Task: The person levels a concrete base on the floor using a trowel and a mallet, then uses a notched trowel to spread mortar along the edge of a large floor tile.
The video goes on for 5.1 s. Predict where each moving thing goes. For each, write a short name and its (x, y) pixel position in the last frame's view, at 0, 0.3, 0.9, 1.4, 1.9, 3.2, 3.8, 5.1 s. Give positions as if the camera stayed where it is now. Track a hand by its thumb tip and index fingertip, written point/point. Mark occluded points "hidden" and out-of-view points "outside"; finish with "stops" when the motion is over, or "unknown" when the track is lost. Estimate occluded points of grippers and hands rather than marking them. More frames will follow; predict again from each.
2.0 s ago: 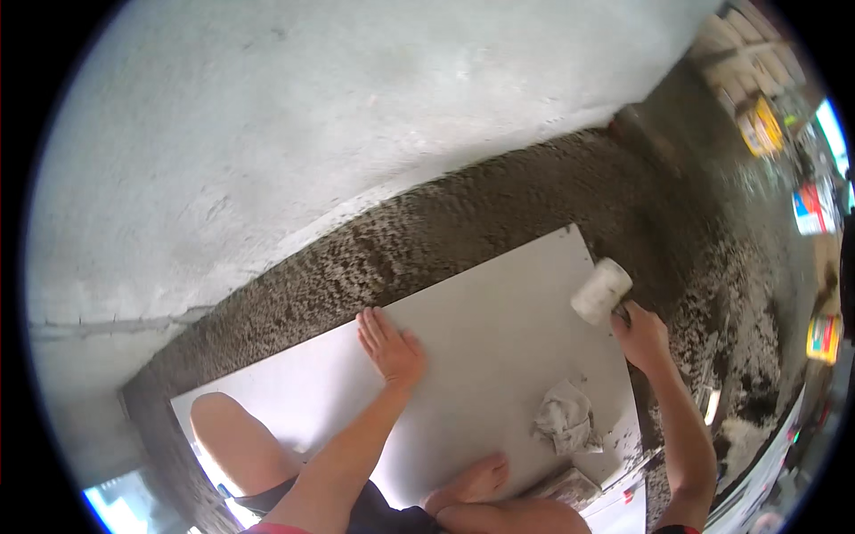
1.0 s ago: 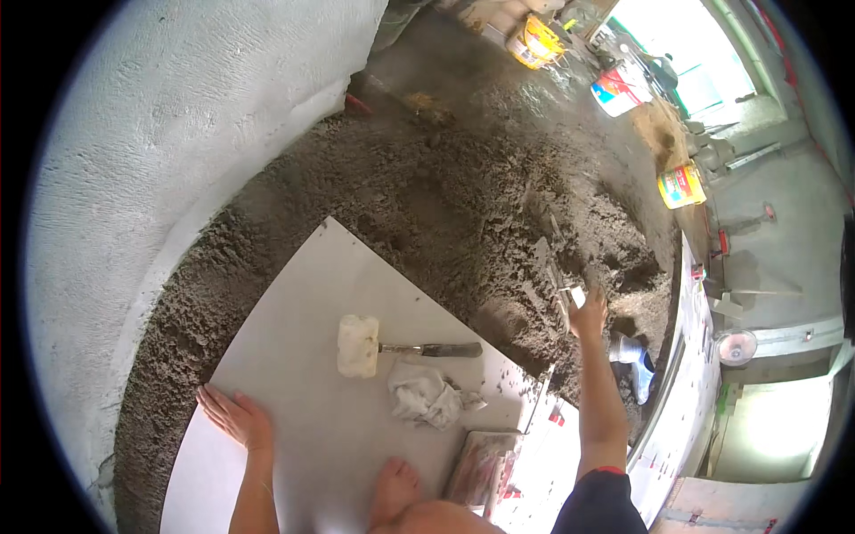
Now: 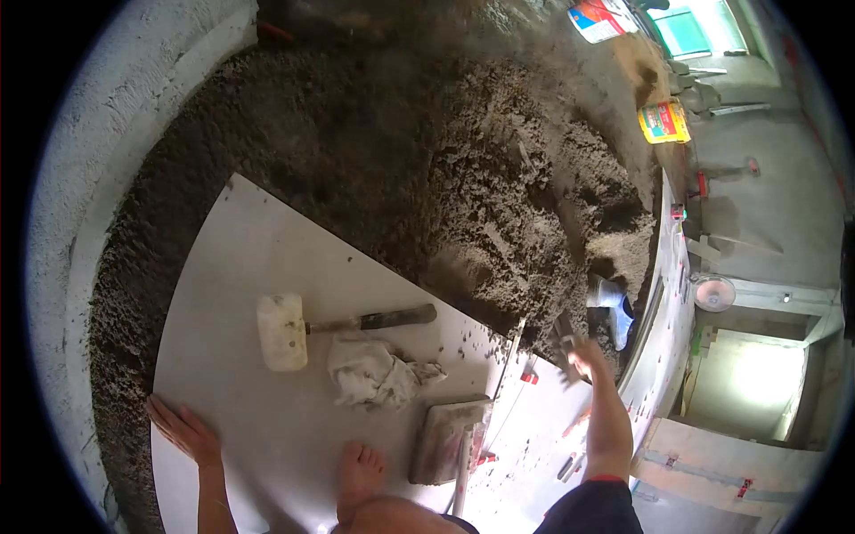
notched steel trowel: (568, 347) (569, 331) (550, 261) (129, 422) (137, 398) (138, 319) (121, 458) (177, 387)
left hand: (179, 405)/(152, 395) (177, 405)/(151, 396) (167, 512)/(159, 502) outside outside outside outside (194, 521)/(175, 522)
right hand: (573, 360)/(574, 351) (562, 338)/(565, 330) (540, 273)/(543, 254) (144, 384)/(159, 356) (154, 365)/(175, 374) (149, 270)/(190, 278) (117, 423)/(145, 428) (226, 373)/(252, 348)

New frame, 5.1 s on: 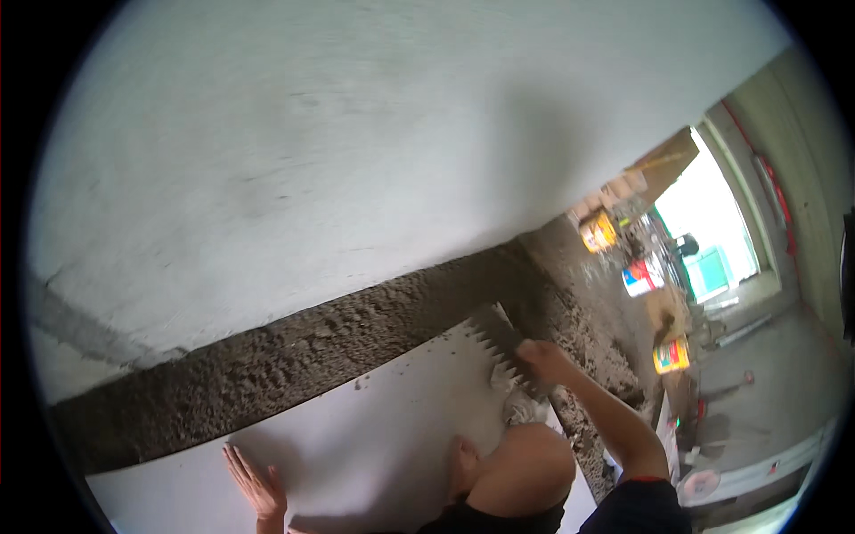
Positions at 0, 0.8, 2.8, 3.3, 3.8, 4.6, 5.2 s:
notched steel trowel: (506, 347) (540, 339) (163, 454) hidden (79, 435) hidden (89, 430)
left hand: (266, 468)/(232, 451) (233, 533)/(205, 527) (164, 533)/(144, 523) outside/(142, 531) stops
right hand: (521, 357)/(522, 359) (538, 342)/(539, 346) (169, 443)/(182, 462) unknown

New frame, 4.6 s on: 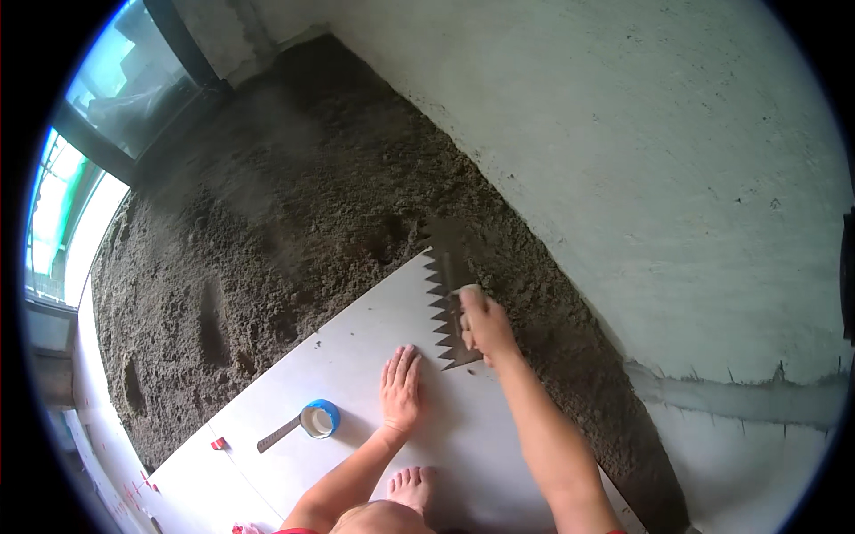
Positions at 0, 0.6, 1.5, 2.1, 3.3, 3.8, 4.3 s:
notched steel trowel: (454, 291) (530, 284) (542, 336) (600, 422) (578, 413) (611, 376) (606, 380)
left hand: (418, 381)/(418, 356) (417, 379)/(417, 356) (413, 376)/(414, 355) (413, 377)/(412, 355) (442, 343)/(428, 316) stops
right hand: (467, 297)/(466, 316) (541, 284)/(543, 302) (509, 328)/(507, 336) (589, 422)/(586, 426) (596, 420)/(578, 439) (624, 390)/(633, 390) (620, 391)/(625, 401)

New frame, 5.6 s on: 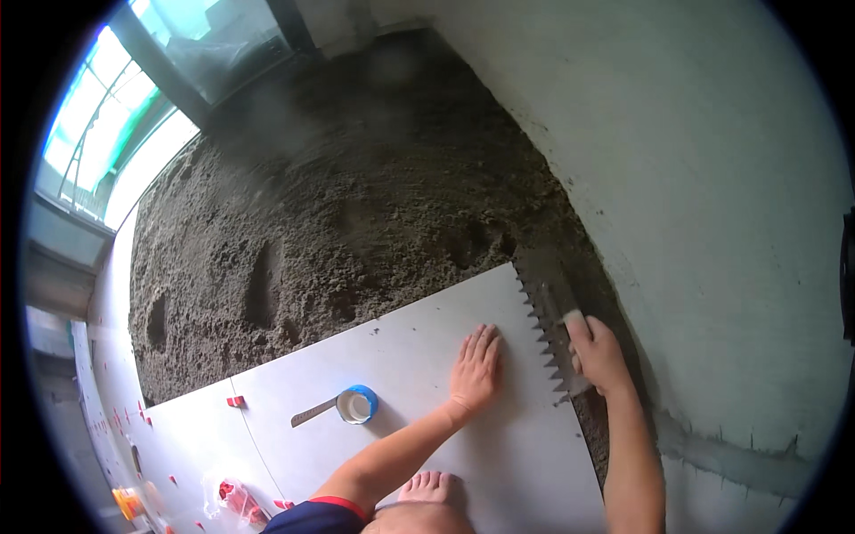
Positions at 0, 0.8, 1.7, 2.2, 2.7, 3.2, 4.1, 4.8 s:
notched steel trowel: (556, 320) (486, 231) (619, 388) (554, 335) (510, 287) (561, 344) (604, 444) (579, 496)
left hand: (497, 360)/(497, 335) (499, 368)/(504, 337) (490, 357)/(496, 334) (488, 356)/(482, 335) (478, 357)/(472, 334) (473, 363)/(464, 333) (476, 358)/(469, 330) (476, 348)/(472, 325)
right hand: (574, 318)/(576, 339) (497, 218)/(500, 240) (617, 415)/(626, 407) (565, 338)/(552, 348) (513, 303)/(515, 313) (559, 351)/(557, 358) (586, 457)/(583, 464) (574, 523)/(569, 523)

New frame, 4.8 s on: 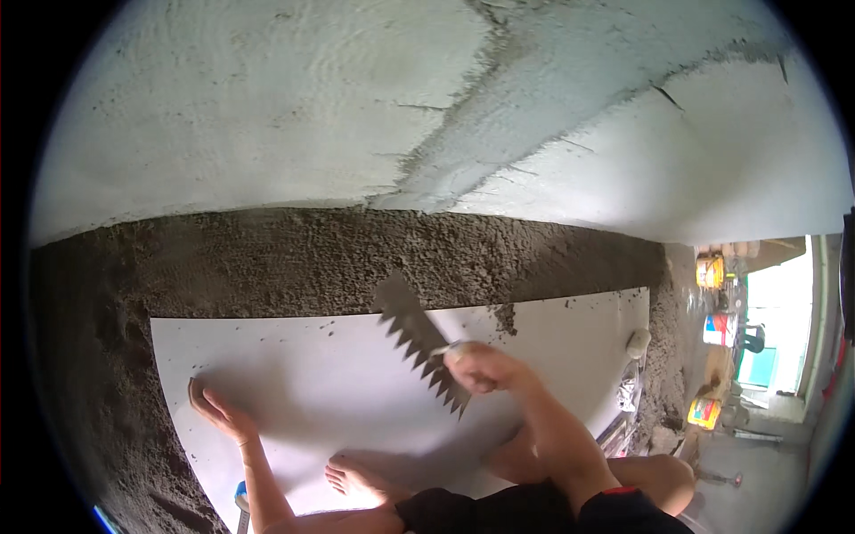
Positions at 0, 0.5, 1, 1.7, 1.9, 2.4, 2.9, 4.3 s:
notched steel trowel: (425, 344) (515, 305) (557, 304) (593, 294) (560, 289) (404, 293) (244, 292) (543, 277)
left hand: (206, 391)/(195, 379) (206, 386)/(194, 377) (210, 377)/(195, 369) (227, 377)/(198, 367) (229, 377)/(199, 367) (238, 379)/(208, 370) (233, 385)/(212, 376) (254, 395)/(234, 364)
right hand: (458, 367)/(456, 369) (525, 330)/(535, 336) (567, 324)/(566, 331) (611, 294)/(602, 304) (577, 284)/(570, 301) (411, 289)/(415, 310) (232, 295)/(240, 311) (548, 296)/(548, 297)

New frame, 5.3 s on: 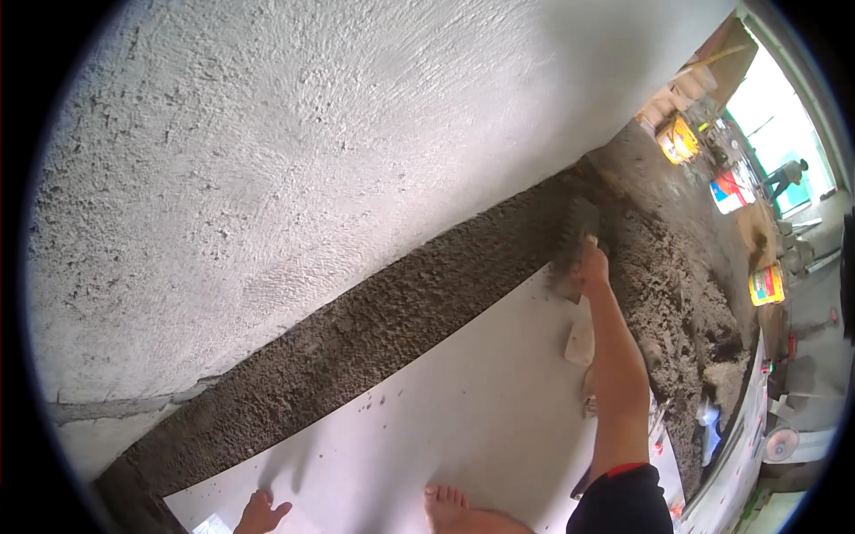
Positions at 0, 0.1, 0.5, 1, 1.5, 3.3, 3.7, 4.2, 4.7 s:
notched steel trowel: (574, 247) (570, 252) (451, 326) (501, 277) (329, 396) (537, 255) (549, 250) stops
left hand: (289, 508)/(268, 498) (289, 506)/(268, 499) (288, 501)/(264, 495) (299, 503)/(271, 493) (311, 501)/(286, 497) (526, 276)/(507, 269) (548, 258)/(528, 253) (545, 250)/(526, 246) (546, 259)/(529, 252)
right hand: (587, 237)/(582, 251) (587, 243)/(578, 253) (471, 325)/(466, 338) (518, 266)/(527, 291) (339, 406)/(349, 415) (517, 342)/(543, 327) (521, 335)/(545, 320) unknown

